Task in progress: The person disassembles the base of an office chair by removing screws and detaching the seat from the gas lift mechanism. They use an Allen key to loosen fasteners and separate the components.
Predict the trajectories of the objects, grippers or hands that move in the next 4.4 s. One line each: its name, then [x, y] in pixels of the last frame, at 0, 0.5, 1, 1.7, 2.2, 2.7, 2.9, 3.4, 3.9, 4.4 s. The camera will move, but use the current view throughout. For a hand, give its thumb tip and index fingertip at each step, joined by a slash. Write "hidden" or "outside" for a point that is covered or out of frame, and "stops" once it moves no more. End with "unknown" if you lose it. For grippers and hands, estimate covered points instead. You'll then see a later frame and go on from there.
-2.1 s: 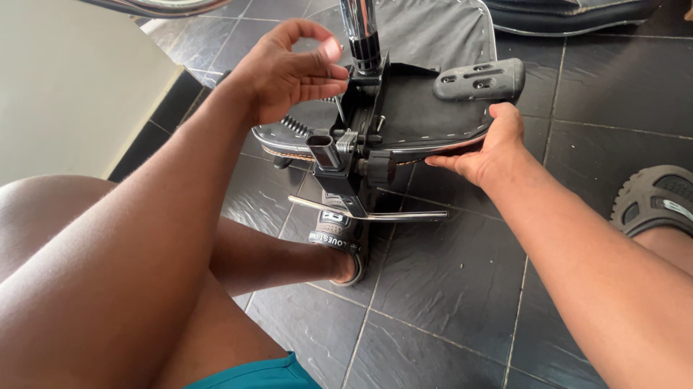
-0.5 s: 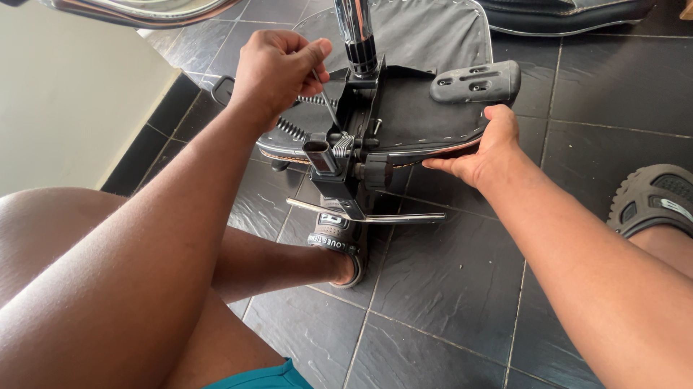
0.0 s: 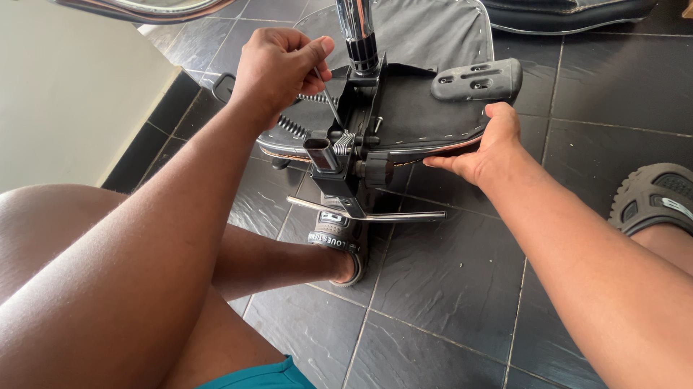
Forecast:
silver Allen key: [328, 96] [327, 96] [332, 100] [325, 94] [330, 98] [344, 90] [337, 99] [332, 106] [327, 107] [334, 102]
left hand: [329, 38]/[322, 66] [325, 36]/[321, 62] [330, 30]/[330, 52] [316, 38]/[319, 60] [349, 43]/[315, 47] [323, 77]/[334, 56] [336, 59]/[324, 68] [315, 46]/[321, 62] [307, 48]/[303, 71] [323, 49]/[332, 50]

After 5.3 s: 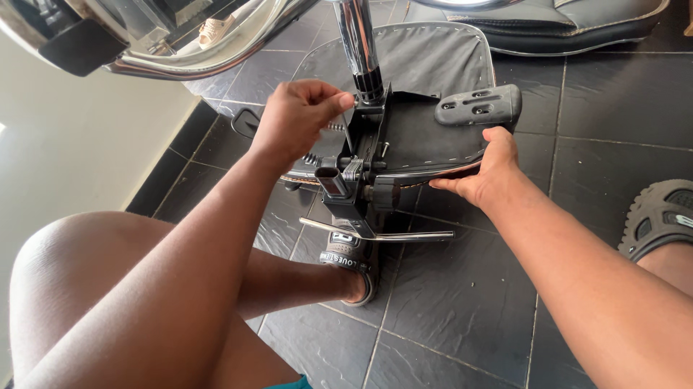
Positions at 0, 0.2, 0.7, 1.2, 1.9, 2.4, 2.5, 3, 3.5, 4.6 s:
silver Allen key: [345, 126] [335, 131] [335, 124] [339, 122] [339, 88] [260, 146] [261, 148] [261, 149] [262, 151] hidden
left hand: [346, 102]/[337, 112] [328, 84]/[314, 104] [323, 81]/[305, 115] [311, 62]/[328, 76] [335, 94]/[316, 104] [351, 162]/[339, 148] [345, 156]/[341, 144] [346, 158]/[340, 148] [331, 157]/[340, 156] [342, 142]/[361, 117]
right hand: [486, 131]/[459, 145] [485, 131]/[456, 147] [485, 131]/[461, 147] [484, 131]/[459, 148] [481, 133]/[457, 148] [479, 133]/[456, 150] [479, 132]/[455, 150] [477, 135]/[456, 152] stops

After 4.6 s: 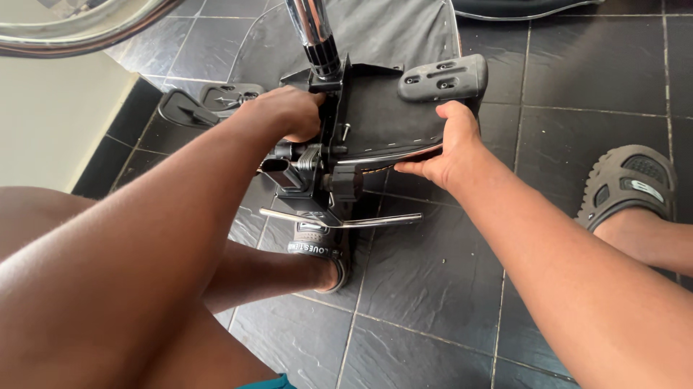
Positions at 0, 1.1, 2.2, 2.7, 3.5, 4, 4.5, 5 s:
silver Allen key: hidden hidden [286, 212] [324, 251] [323, 242] [312, 213] [310, 215] [302, 213]
chair base with gas lift and tilt mechanism: [326, 113] [326, 113] [326, 113] [326, 114] [315, 116] [304, 97] stops
black padded chair seat: [353, 75] [357, 66] [336, 98] [324, 89] [292, 115] stops
left hand: [303, 121]/[323, 93] [305, 124]/[334, 84] [304, 123]/[300, 150] [310, 185]/[312, 192] [300, 153]/[319, 154] [280, 96]/[308, 114] [285, 96]/[317, 112] [288, 88]/[319, 117]
right hand: [439, 108]/[423, 124] [437, 108]/[421, 126] [406, 151]/[453, 132] [394, 166]/[441, 122] [331, 153]/[331, 175] [321, 103]/[319, 126] [321, 105]/[322, 133] [325, 96]/[332, 114]

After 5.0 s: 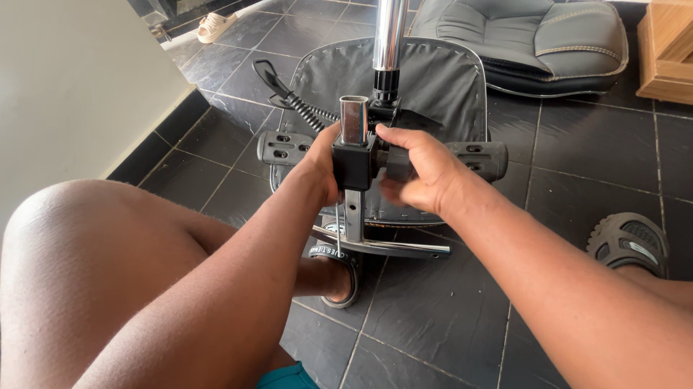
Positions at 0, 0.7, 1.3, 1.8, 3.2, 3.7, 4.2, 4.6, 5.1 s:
silver Allen key: [338, 227] [359, 227] [379, 209] [409, 196] hidden [386, 231] [381, 228] [385, 230] [391, 233]
chair base with gas lift and tilt mechanism: [374, 125] [376, 121] [420, 71] [451, 69] [444, 88] [437, 105] [430, 101] [425, 102] [421, 95]
left hand: [349, 114]/[370, 144] [370, 115]/[385, 131] [405, 66]/[423, 83] [427, 79]/[434, 94] [358, 81]/[382, 120] [382, 92]/[376, 130] [384, 87]/[359, 134] [429, 115]/[361, 126] [403, 116]/[367, 81]
right hand: [383, 127]/[383, 144] [397, 138]/[387, 140] [446, 95]/[431, 98] [471, 106]/[456, 96] [439, 131]/[439, 97] [421, 124]/[420, 103] [419, 122]/[434, 113] [424, 123]/[417, 125] [447, 96]/[427, 97]

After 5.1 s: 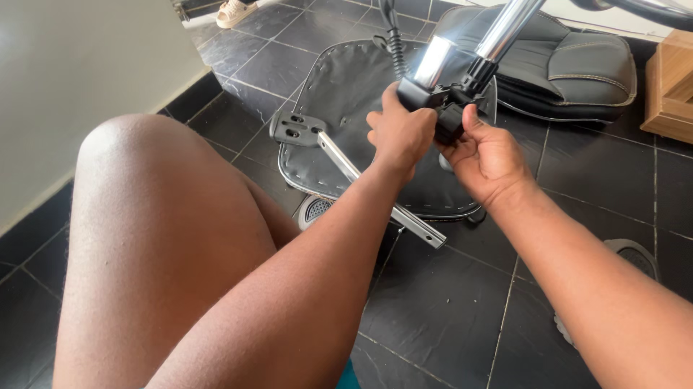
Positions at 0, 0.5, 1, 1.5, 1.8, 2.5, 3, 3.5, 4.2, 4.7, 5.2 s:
silver Allen key: [401, 229] [403, 225] [400, 212] [423, 196] [423, 216] [455, 222] [445, 198] [455, 208] [447, 205] [447, 208] [416, 206]
chair base with gas lift and tilt mechanism: [449, 99] [455, 100] [453, 107] [451, 113] [442, 131] [464, 132] [493, 92] [479, 67] [489, 75] [494, 94] [465, 108]
left hand: [429, 117]/[397, 80] [424, 122]/[389, 86] [426, 133]/[367, 131] [398, 73]/[414, 116] [399, 110]/[409, 134] [417, 125]/[426, 150] [416, 97]/[449, 124] [393, 113]/[422, 127] [409, 100]/[433, 127] [430, 129]/[436, 136] [402, 117]/[402, 130]
right hand: [473, 104]/[452, 103] [469, 115]/[450, 118] [454, 135]/[442, 155] [460, 128]/[445, 153] [462, 122]/[439, 139] [459, 136]/[450, 138] [501, 89]/[493, 96] [471, 86]/[482, 71] [478, 96]/[484, 74] [482, 115]/[487, 91] [461, 116]/[459, 114]

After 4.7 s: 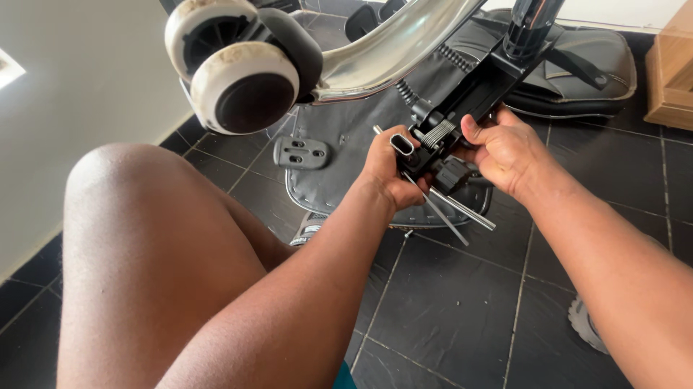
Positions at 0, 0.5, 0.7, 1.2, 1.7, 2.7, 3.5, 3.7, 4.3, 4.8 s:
silver Allen key: [437, 212] [408, 212] [391, 214] [374, 214] [378, 213] [392, 201] [408, 180] [408, 168] [502, 81] [503, 84]
chair base with gas lift and tilt mechanism: [473, 99] [447, 114] [433, 125] [426, 143] [425, 142] [428, 131] [432, 130] [437, 125] [462, 104] [473, 98]
left hand: [414, 137]/[422, 143] [386, 128]/[388, 140] [383, 121]/[384, 135] [379, 120]/[378, 140] [378, 120]/[373, 139] [362, 88]/[363, 129] [352, 85]/[370, 128] [345, 83]/[365, 123] [400, 83]/[396, 95] [346, 120]/[336, 165]
right hand: [464, 120]/[468, 96] [445, 122]/[444, 120] [433, 133]/[427, 137] [429, 145]/[422, 159] [432, 155]/[435, 169] [424, 125]/[434, 113] [419, 156]/[400, 176] [433, 169]/[427, 177] [478, 109]/[462, 103] [474, 117]/[461, 95]

